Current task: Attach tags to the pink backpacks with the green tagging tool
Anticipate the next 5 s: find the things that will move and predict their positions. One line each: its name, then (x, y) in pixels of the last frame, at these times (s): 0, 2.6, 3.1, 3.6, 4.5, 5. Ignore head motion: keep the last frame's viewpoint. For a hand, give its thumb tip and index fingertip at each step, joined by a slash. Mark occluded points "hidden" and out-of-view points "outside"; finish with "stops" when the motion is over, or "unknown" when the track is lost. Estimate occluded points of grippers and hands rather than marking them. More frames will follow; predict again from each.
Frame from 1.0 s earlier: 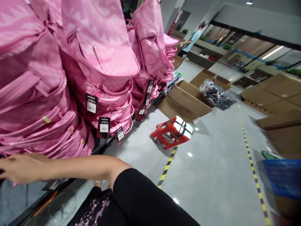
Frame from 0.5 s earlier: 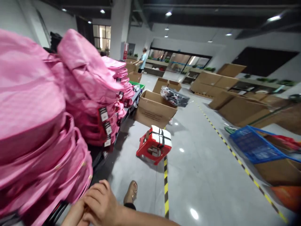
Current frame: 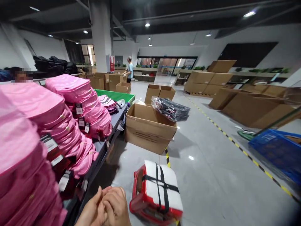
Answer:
bundle of black tags with red strings: hidden (144, 129) (142, 127) (142, 119) (140, 94) (129, 112)
right hand: (108, 199)/(105, 203) (146, 129)/(147, 129) (146, 127)/(146, 127) unknown

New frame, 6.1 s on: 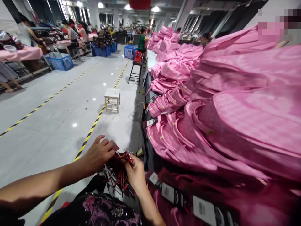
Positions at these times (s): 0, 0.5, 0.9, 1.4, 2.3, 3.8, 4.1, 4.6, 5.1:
bundle of black tags with red strings: (118, 168) (120, 96) (137, 77) (154, 74) (172, 80) (177, 78) stops
black hang tag with barcode and red string: hidden hidden hidden hidden hidden (172, 75) (178, 75) (179, 77) (182, 73)
left hand: (111, 150)/(112, 154) (117, 90)/(116, 95) (134, 70)/(133, 74) (153, 68)/(151, 70) (171, 73)/(169, 75) (176, 77)/(173, 78) (183, 75)/(182, 77) (191, 76)/(194, 78) (192, 72)/(194, 74)
right hand: (123, 158)/(120, 160) (126, 94)/(125, 96) (142, 78)/(141, 80) (159, 73)/(159, 74) (180, 83)/(179, 85) (176, 77)/(175, 78) (181, 77)/(180, 78) (193, 75)/(195, 77) (196, 71)/(194, 73)

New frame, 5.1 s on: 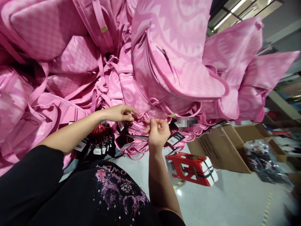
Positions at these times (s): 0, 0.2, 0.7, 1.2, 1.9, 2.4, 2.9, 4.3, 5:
black hang tag with barcode and red string: (123, 141) (122, 127) (126, 121) (135, 124) (133, 124) (134, 123) (132, 124) (132, 127) (132, 126)
left hand: (133, 120)/(139, 118) (126, 123)/(133, 114) (131, 113)/(135, 111) (141, 112)/(139, 113) (135, 117)/(139, 118) (136, 117)/(137, 119) (134, 117)/(135, 120) (137, 121)/(137, 123) (136, 120)/(137, 123)
right hand: (152, 119)/(152, 122) (152, 117)/(152, 120) (143, 114)/(137, 112) (145, 114)/(146, 116) (143, 117)/(142, 122) (141, 117)/(142, 123) stops

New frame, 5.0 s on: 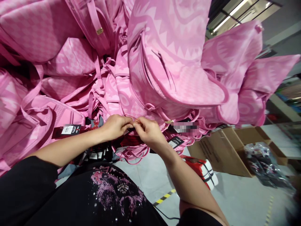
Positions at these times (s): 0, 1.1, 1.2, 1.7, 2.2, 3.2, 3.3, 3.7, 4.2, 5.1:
black hang tag with barcode and red string: (127, 132) (128, 133) (128, 132) (129, 133) (127, 139) (118, 128) (119, 128) (116, 128) (122, 122) (123, 128)
left hand: (132, 126)/(132, 128) (135, 126)/(135, 128) (134, 125)/(132, 126) (134, 125)/(135, 127) (138, 122)/(137, 124) (142, 110)/(144, 112) (145, 114)/(147, 114) (130, 120)/(137, 108) (135, 109)/(138, 107) (140, 114)/(143, 116)
right hand: (135, 124)/(138, 129) (136, 122)/(137, 124) (136, 122)/(137, 121) (136, 122)/(138, 121) (138, 125)/(131, 127) (151, 116)/(149, 113) (154, 116)/(151, 115) (165, 116)/(167, 114) (153, 114)/(148, 112) (147, 116)/(140, 119)

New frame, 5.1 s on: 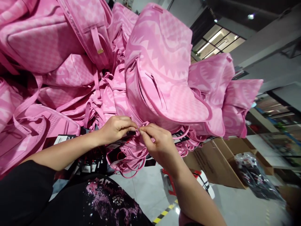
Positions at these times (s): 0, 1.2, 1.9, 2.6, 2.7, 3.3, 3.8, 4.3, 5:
black hang tag with barcode and red string: (119, 141) (119, 144) (119, 146) (115, 148) (114, 150) (114, 146) stops
left hand: (135, 128)/(138, 130) (135, 129)/(132, 130) (134, 129)/(132, 130) (137, 135)/(135, 135) (138, 136)/(135, 134) (138, 135)/(137, 133) (136, 134)/(134, 133) (136, 133)/(135, 134) (136, 131)/(134, 132)
right hand: (142, 131)/(136, 133) (140, 132)/(138, 136) (138, 131)/(137, 135) (141, 130)/(141, 128) (140, 130)/(141, 129) (140, 130)/(142, 127) (139, 129)/(141, 128) (140, 129)/(140, 129) (136, 128)/(140, 126)

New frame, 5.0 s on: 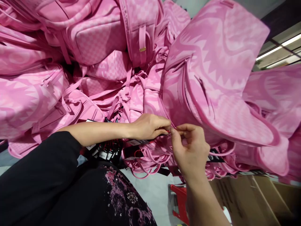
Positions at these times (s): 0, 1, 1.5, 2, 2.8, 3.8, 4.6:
bundle of black tags with red strings: (107, 147) (106, 142) (104, 147) (103, 149) (100, 150) (101, 152) (106, 150)
black hang tag with barcode and red string: (139, 142) (142, 135) stops
left hand: (169, 133)/(165, 133) (113, 132)/(109, 131) (111, 135)/(110, 137) (110, 137)/(109, 139) (113, 139)/(116, 136) (113, 141)/(114, 139) (113, 138)/(115, 139)
right hand: (172, 129)/(177, 129) (115, 141)/(114, 136) (112, 134)/(110, 134) (109, 135)/(110, 130) (110, 134)/(114, 137) (112, 136)/(114, 138) (113, 137)/(111, 137)

